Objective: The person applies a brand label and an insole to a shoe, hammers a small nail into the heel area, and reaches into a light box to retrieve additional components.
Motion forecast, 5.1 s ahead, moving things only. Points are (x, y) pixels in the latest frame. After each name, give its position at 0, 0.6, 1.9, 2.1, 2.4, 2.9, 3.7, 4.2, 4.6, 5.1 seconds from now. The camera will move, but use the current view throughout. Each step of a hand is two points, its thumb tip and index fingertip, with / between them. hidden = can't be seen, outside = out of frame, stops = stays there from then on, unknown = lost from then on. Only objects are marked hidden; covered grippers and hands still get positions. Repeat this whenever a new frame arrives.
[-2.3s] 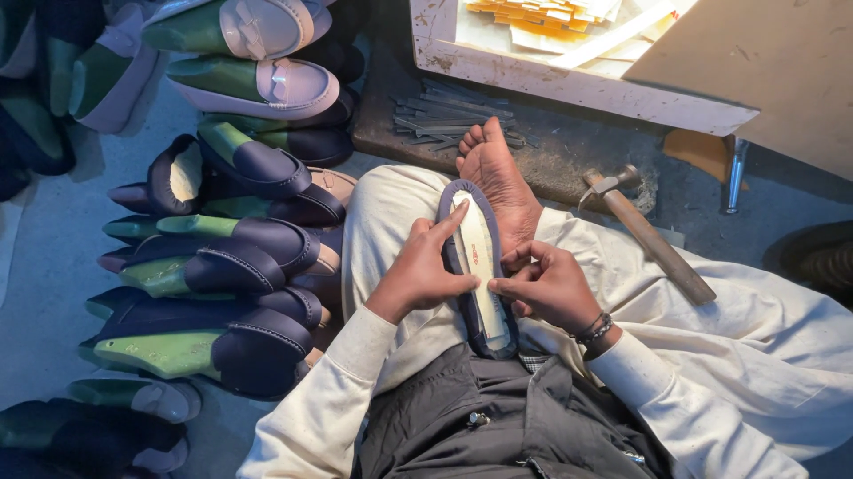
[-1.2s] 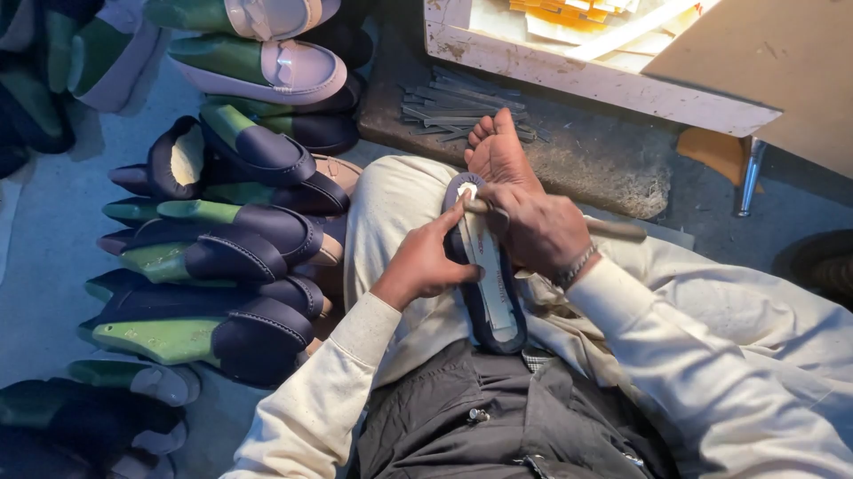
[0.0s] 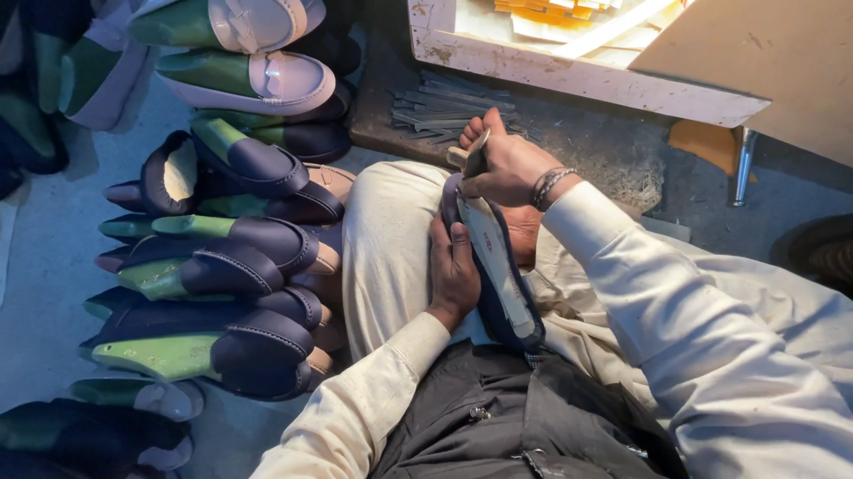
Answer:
navy loafer on green last: (493, 266) (481, 260) (434, 233) (286, 214) (50, 137) hidden hidden hidden hidden hidden
navy loafer on green last: (169, 173) (169, 173) (169, 173) (169, 173) (169, 173) (169, 173) (169, 173) (169, 173) (179, 183) (98, 160)
wooden-handled claw hammer: (473, 157) (552, 324) (591, 304) stops
left hand: (450, 216)/(454, 199) (480, 210)/(465, 203) (449, 302)/(458, 281) (287, 287)/(314, 263) (61, 130)/(60, 137) (113, 113)/(99, 90) (457, 350)/(458, 334) (455, 342)/(453, 331) (174, 213)/(130, 218) (45, 156)/(32, 195)
right hand: (461, 191)/(473, 130) (517, 327)/(518, 291) (501, 289)/(501, 215) (546, 278)/(541, 243) (592, 269)/(602, 251) (574, 242)/(589, 243) (531, 261)/(549, 278) (656, 237)/(686, 195) (629, 251)/(653, 216) (604, 265)/(618, 230)

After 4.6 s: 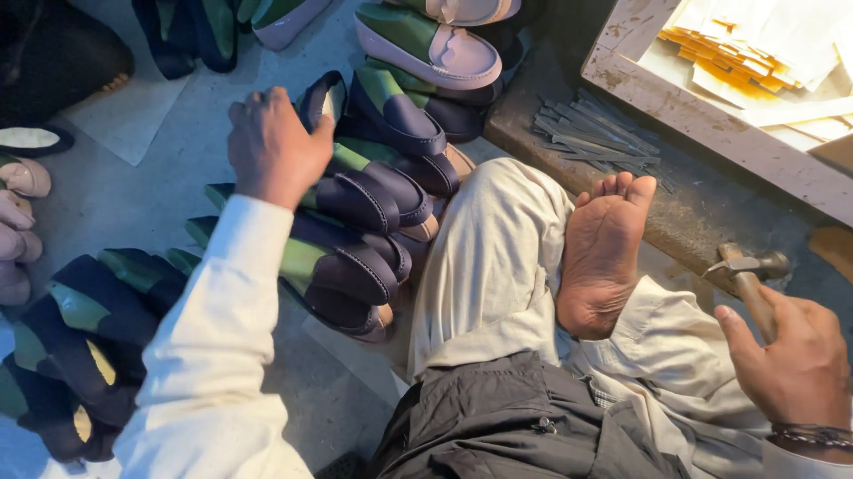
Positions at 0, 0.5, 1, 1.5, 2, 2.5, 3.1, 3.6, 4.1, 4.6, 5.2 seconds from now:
navy loafer on green last: (321, 104) (272, 61) (570, 240) (584, 257) (589, 259) (579, 259) (585, 261) (598, 261) (619, 265) stops
thin metal shank strip: hidden hidden hidden hidden hidden (618, 256) (604, 259) (618, 252) (640, 262) stops
left hand: (330, 119)/(294, 111) (254, 36)/(232, 64) (584, 189)/(538, 204) (618, 292)/(561, 202) (625, 273)/(566, 204) (553, 277)/(545, 256) (580, 325)/(544, 261) (592, 330)/(552, 265) (555, 239)/(544, 244) (558, 239)/(547, 249) (669, 190)/(665, 175)
right hand: (723, 313)/(761, 289) (704, 309)/(731, 282) (569, 326)/(616, 249) (632, 152)/(635, 147) (603, 140)/(615, 140) (608, 246)/(623, 208) (595, 243)/(600, 218) (621, 236)/(613, 213) (832, 114)/(815, 103) (844, 88)/(825, 96) outside

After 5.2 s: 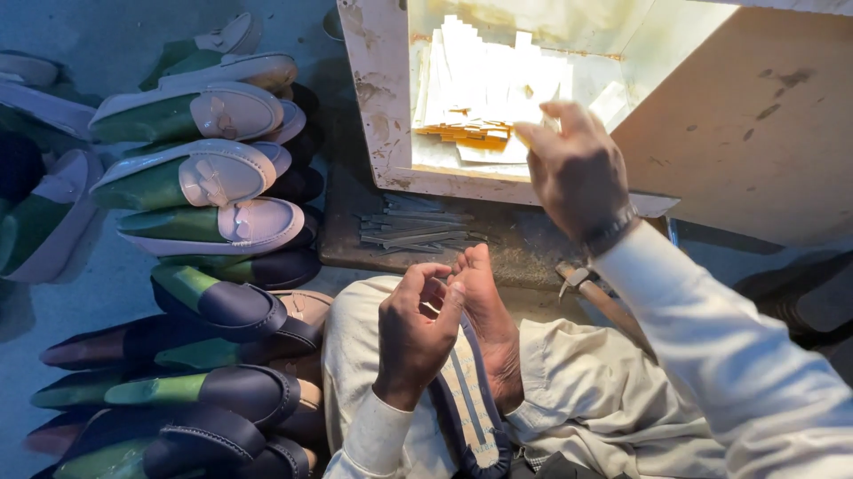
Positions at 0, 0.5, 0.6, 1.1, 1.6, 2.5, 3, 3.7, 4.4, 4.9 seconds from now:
navy loafer on green last: (469, 392) (469, 392) (469, 392) (469, 392) (469, 392) (469, 392) (469, 392) (427, 360) (431, 350) (434, 350)
cream insole strip with red print: hidden hidden hidden hidden hidden (452, 294) (443, 351) (438, 354) (438, 346) (440, 346)
brown light box door panel: (746, 126) (746, 126) (746, 126) (746, 126) (746, 126) (656, 129) (499, 159) stops
left hand: (456, 286)/(448, 272) (400, 305)/(391, 297) (401, 304)/(393, 295) (402, 307)/(394, 297) (453, 247)/(452, 231) (444, 277)/(445, 269) (433, 335)/(429, 321) (397, 312)/(398, 288) (418, 307)/(415, 286) (424, 323)/(416, 287)
right hand: (537, 131)/(526, 127) (575, 104)/(612, 62) (568, 106)/(603, 76) (561, 121)/(567, 119) (537, 135)/(543, 115) (583, 256)/(587, 225) (462, 351)/(447, 329) (446, 347)/(439, 321) (456, 341)/(445, 328) (456, 362)/(466, 354)

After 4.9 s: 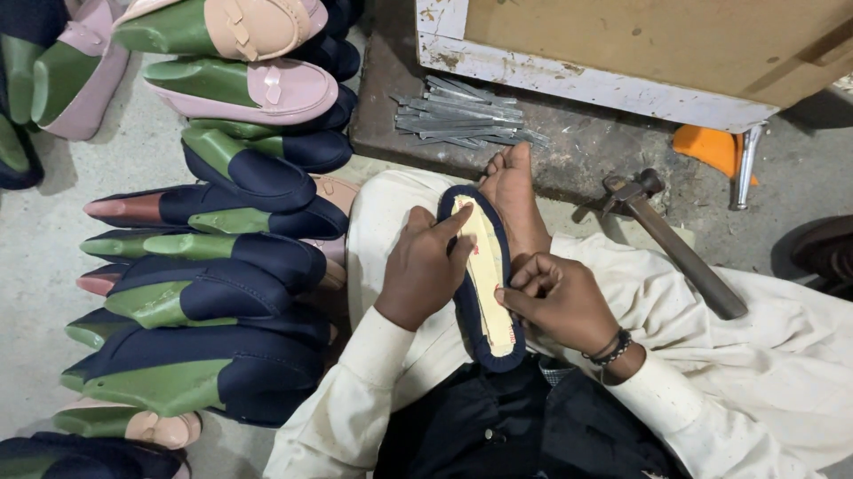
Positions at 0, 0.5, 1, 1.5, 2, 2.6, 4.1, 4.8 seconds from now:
navy loafer on green last: (482, 279) (474, 277) (464, 271) (462, 280) (466, 263) (472, 261) (467, 253) (491, 245)
wooden-handled claw hammer: (669, 243) (641, 225) (517, 340) (532, 171) (534, 331) (463, 151) (563, 233) (634, 219)
cream insole strip with red print: (486, 275) (478, 273) (469, 268) (468, 274) (480, 256) (481, 261) (469, 248) (494, 251)
left hand: (472, 249)/(467, 209) (477, 293)/(458, 203) (466, 297)/(452, 202) (469, 301)/(434, 206) (467, 230)/(431, 200) (452, 218)/(445, 204) (457, 211)/(448, 197) (488, 199)/(480, 184)
right hand: (503, 294)/(514, 287) (604, 223)/(625, 175) (504, 336)/(494, 297) (457, 203)/(452, 184) (511, 339)/(510, 313) (455, 185)/(468, 179) (552, 251)/(556, 244) (476, 331)/(511, 238)

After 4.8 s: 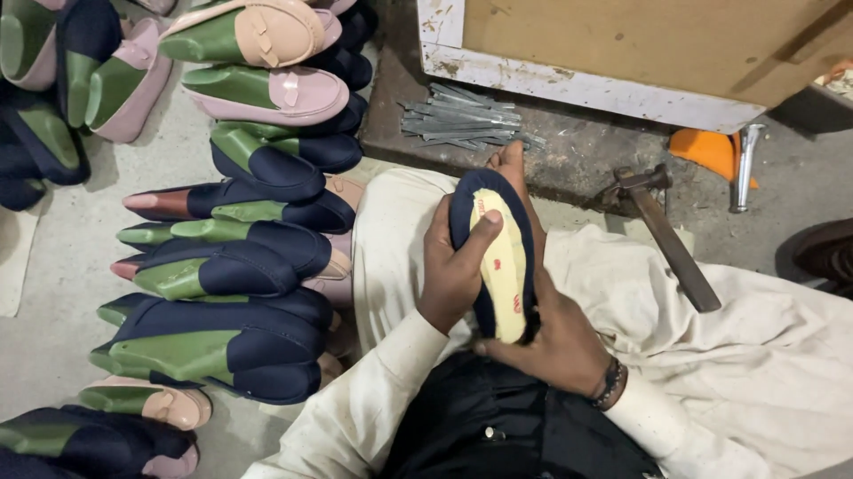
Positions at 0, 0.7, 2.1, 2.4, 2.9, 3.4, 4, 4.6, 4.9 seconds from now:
navy loafer on green last: (496, 255) (422, 208) (147, 331) (66, 312) (26, 314) stops
navy loafer on green last: (216, 273) (216, 273) (216, 273) (216, 273) (216, 273) (233, 283) (282, 252) (466, 281) (458, 268)
left hand: (494, 213)/(488, 199) (407, 334)/(401, 286) (33, 368)/(52, 362) outside/(3, 364) (148, 325)/(129, 275) (199, 324)/(210, 256) (242, 285)/(253, 276) (500, 305)/(425, 237) (494, 287)/(423, 237)
right hand: (483, 342)/(519, 252) (544, 270)/(517, 260) (565, 235)/(556, 237) (576, 235)/(569, 239) (558, 242)/(553, 247) (561, 253)/(558, 258) (501, 328)/(485, 264) (506, 301)/(499, 269) (480, 142)/(481, 132)

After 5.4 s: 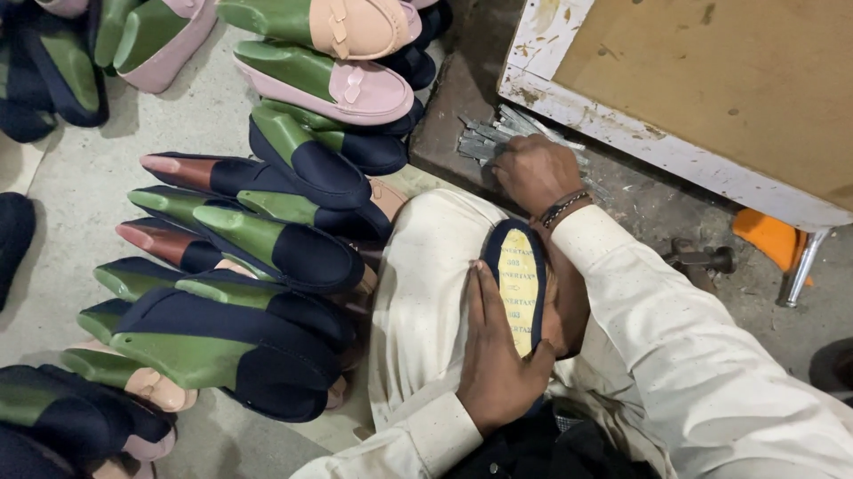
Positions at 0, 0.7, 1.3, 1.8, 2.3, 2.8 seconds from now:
navy loafer on green last: (514, 295) (518, 310) (518, 315) (519, 313) (521, 315) (557, 342)
thin metal shank strip: hidden (541, 316) (523, 318) (523, 316) (524, 318) (556, 349)
brown light box door panel: (713, 87) (713, 87) (713, 87) (713, 87) (713, 87) (771, 106)
left hand: (546, 340)/(481, 267) (492, 344)/(482, 310) (530, 377)/(492, 317) (532, 375)/(493, 314) (533, 380)/(490, 313) (546, 260)/(595, 223)
right hand: (501, 161)/(507, 171) (544, 274)/(547, 244) (520, 278)/(520, 258) (520, 278)/(521, 257) (583, 246)/(580, 230) outside

